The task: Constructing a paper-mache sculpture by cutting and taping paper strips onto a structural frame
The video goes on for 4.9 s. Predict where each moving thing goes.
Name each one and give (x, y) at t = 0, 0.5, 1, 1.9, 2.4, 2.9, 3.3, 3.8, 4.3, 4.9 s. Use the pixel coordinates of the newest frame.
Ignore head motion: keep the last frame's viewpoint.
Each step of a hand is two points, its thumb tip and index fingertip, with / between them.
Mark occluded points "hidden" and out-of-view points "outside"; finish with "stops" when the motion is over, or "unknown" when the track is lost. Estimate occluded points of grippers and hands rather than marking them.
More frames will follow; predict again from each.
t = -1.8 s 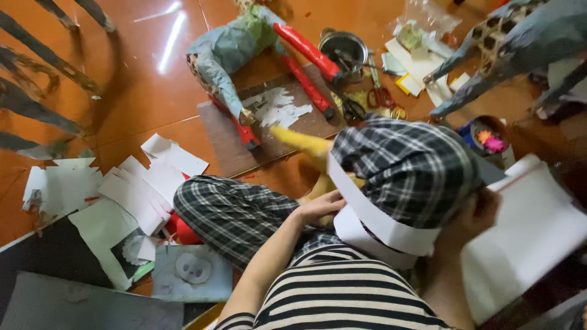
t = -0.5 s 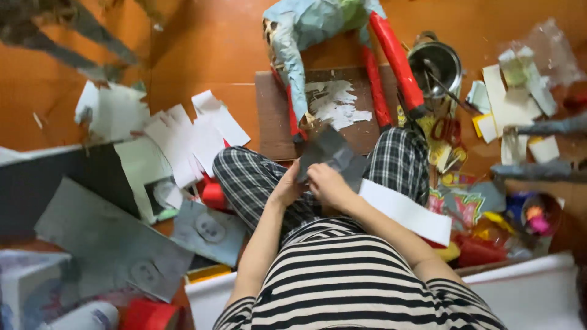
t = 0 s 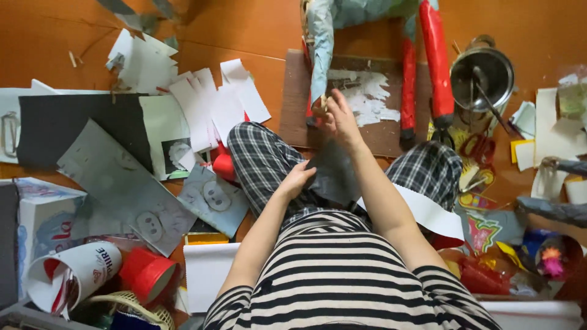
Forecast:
paper-mache horse with red legs: (367, 14) (367, 14) (367, 14) (367, 14) (367, 14) (367, 14) (367, 14) (367, 14) (353, 40) (341, 53)
black paper square: (334, 174) (319, 158) (323, 152) (313, 169) (311, 150) (301, 133) (305, 117) (320, 131) (324, 146) (317, 135)
left hand: (319, 166)/(320, 159) (299, 151)/(299, 146) (293, 156)/(294, 151) (288, 144)/(290, 140) (288, 143)/(298, 143) (291, 137)/(308, 140) (325, 144)/(320, 123) (328, 112)/(321, 109) (324, 120)/(310, 107) (324, 123)/(313, 112)
right hand: (329, 98)/(336, 90) (336, 139)/(337, 137) (342, 140)/(346, 135) (327, 156)/(330, 154) (339, 145)/(346, 125) (327, 143)/(316, 130) (326, 123)/(324, 117) (324, 116)/(326, 117) (336, 116)/(331, 120) (321, 134)/(306, 135)

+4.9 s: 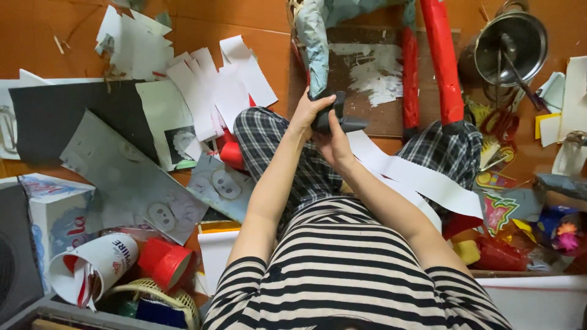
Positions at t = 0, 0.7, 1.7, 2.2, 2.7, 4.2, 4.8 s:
paper-mache horse with red legs: (358, 14) (355, 21) (367, 42) outside outside outside outside
black paper square: (330, 112) (324, 106) (317, 106) (314, 105) (320, 100) (322, 96) (316, 102)
red paper strip with white back: (424, 182) (424, 182) (424, 182) (424, 182) (424, 182) (424, 182) (423, 124)
left hand: (339, 98)/(325, 85) (323, 94)/(320, 89) (330, 99)/(319, 92) (326, 96)/(317, 90) (329, 88)/(324, 81) (331, 82)/(322, 80) (302, 71)/(314, 79)
right hand: (335, 110)/(318, 112) (314, 94)/(333, 70) (351, 124)/(367, 123) (355, 139)/(363, 122) (359, 119)/(360, 114) (508, 44)/(497, 29) (330, 95)/(320, 78)

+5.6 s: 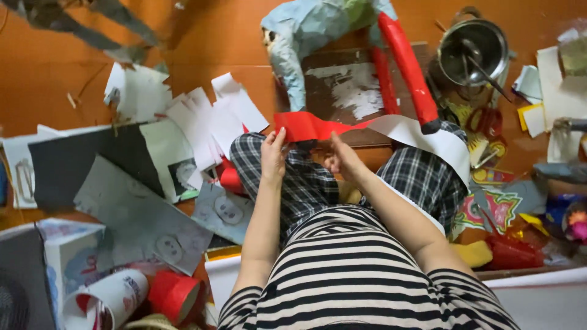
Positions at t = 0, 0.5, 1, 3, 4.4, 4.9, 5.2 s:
paper-mache horse with red legs: (326, 20) (326, 20) (326, 20) (324, 20) (319, 39) (322, 35) (321, 30)
red paper strip with white back: (367, 126) (358, 127) (357, 127) (315, 59) (327, 114) (275, 125) (272, 63)
left hand: (284, 128)/(285, 131) (284, 133)/(284, 138) (290, 136)/(290, 121) (327, 99)/(339, 92) (314, 124)/(301, 110) (263, 119)/(230, 115) (292, 66)/(278, 46)
right hand: (330, 125)/(324, 142) (322, 127)/(326, 122) (321, 125)/(326, 124) (299, 110)/(313, 106) (294, 104)/(296, 119) (294, 104)/(292, 105) (285, 127)/(300, 104)

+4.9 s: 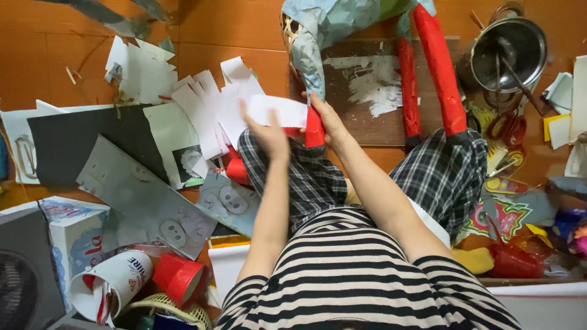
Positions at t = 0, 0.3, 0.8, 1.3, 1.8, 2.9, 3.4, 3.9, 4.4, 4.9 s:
paper-mache horse with red legs: (349, 18) (350, 13) (343, 12) (350, 5) outside outside (352, 2) outside outside outside
red paper strip with white back: (289, 115) (294, 48) (310, 89) (343, 101) (319, 104) (318, 95) (311, 112) (309, 103) (319, 101) (313, 103)
left hand: (276, 106)/(242, 99) (314, 52)/(302, 28) (323, 102)/(308, 93) (327, 109)/(309, 88) (312, 88)/(279, 71) (329, 95)/(299, 71) (333, 95)/(299, 68) (335, 33)/(316, 3) (322, 16)/(318, 8) outside
right hand: (310, 92)/(307, 93) (299, 117)/(317, 93) (335, 101)/(330, 101) (314, 93)/(310, 101) (312, 64)/(307, 74) (333, 87)/(330, 95) (313, 59)/(307, 74) (315, 56)/(305, 71) (322, 63)/(312, 78) (310, 69)/(311, 69)

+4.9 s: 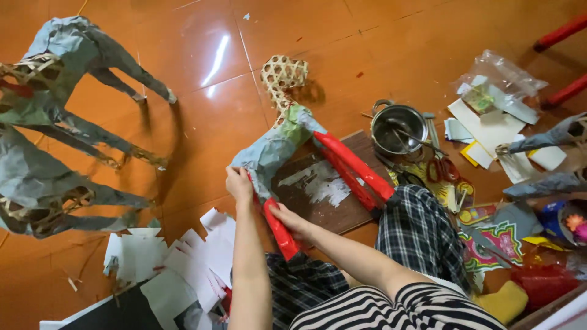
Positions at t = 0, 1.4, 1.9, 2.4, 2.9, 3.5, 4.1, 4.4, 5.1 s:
paper-mache horse with red legs: (277, 147) (155, 185) (151, 178) (161, 215) stops
black paper square: (298, 260) (250, 270) (257, 290) stops
red paper strip with white back: (279, 229) (201, 236) (222, 254) stops
white-backed paper strip with serrated edge: (436, 280) (436, 280) (436, 280) (304, 257) (347, 287) (356, 277) (330, 254) (337, 256) (361, 269)
left hand: (243, 165)/(237, 167) (210, 265)/(189, 260) (178, 299)/(193, 273) (309, 260)/(294, 244) (294, 250)/(274, 233) (269, 244)/(254, 239) (255, 252)/(245, 250) (259, 253)/(248, 246) (348, 269)/(346, 261)
right hand: (268, 205)/(272, 204) (232, 252)/(225, 218) (308, 243)/(301, 221) (316, 271)/(305, 251) (388, 301)/(383, 295) (441, 300)/(441, 294) (400, 236)/(398, 229) (375, 249)/(376, 246) (345, 258)/(350, 265)

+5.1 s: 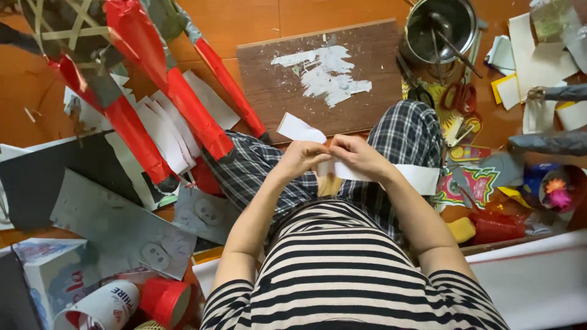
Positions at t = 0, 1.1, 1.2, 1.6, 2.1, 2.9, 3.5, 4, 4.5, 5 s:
white-backed paper strip with serrated edge: (341, 165) (314, 149) (309, 146) (299, 102) (299, 99) (292, 97) (292, 97) (285, 89) (276, 76) (292, 94)
long dark glue tongs: (454, 50) (454, 50) (454, 50) (454, 50) (454, 50) (348, 58) (289, 63) (300, 140) (322, 127) (303, 64)
left hand: (329, 162)/(329, 154) (325, 137)/(322, 123) (316, 135)/(311, 115) (310, 135)/(301, 112) (298, 131)/(293, 124) (292, 129)/(290, 126) (297, 131)/(296, 130) (292, 122)/(294, 122) (285, 116)/(286, 118) (297, 144)/(299, 143)
right hand: (329, 150)/(333, 158) (267, 236)/(273, 228) (275, 209)/(271, 207) (302, 102)/(304, 100) (425, 75)/(457, 44) (395, 104)/(391, 106) (320, 96)/(312, 74) (339, 168)/(330, 152) (352, 158)/(348, 148) (326, 89)/(329, 87)

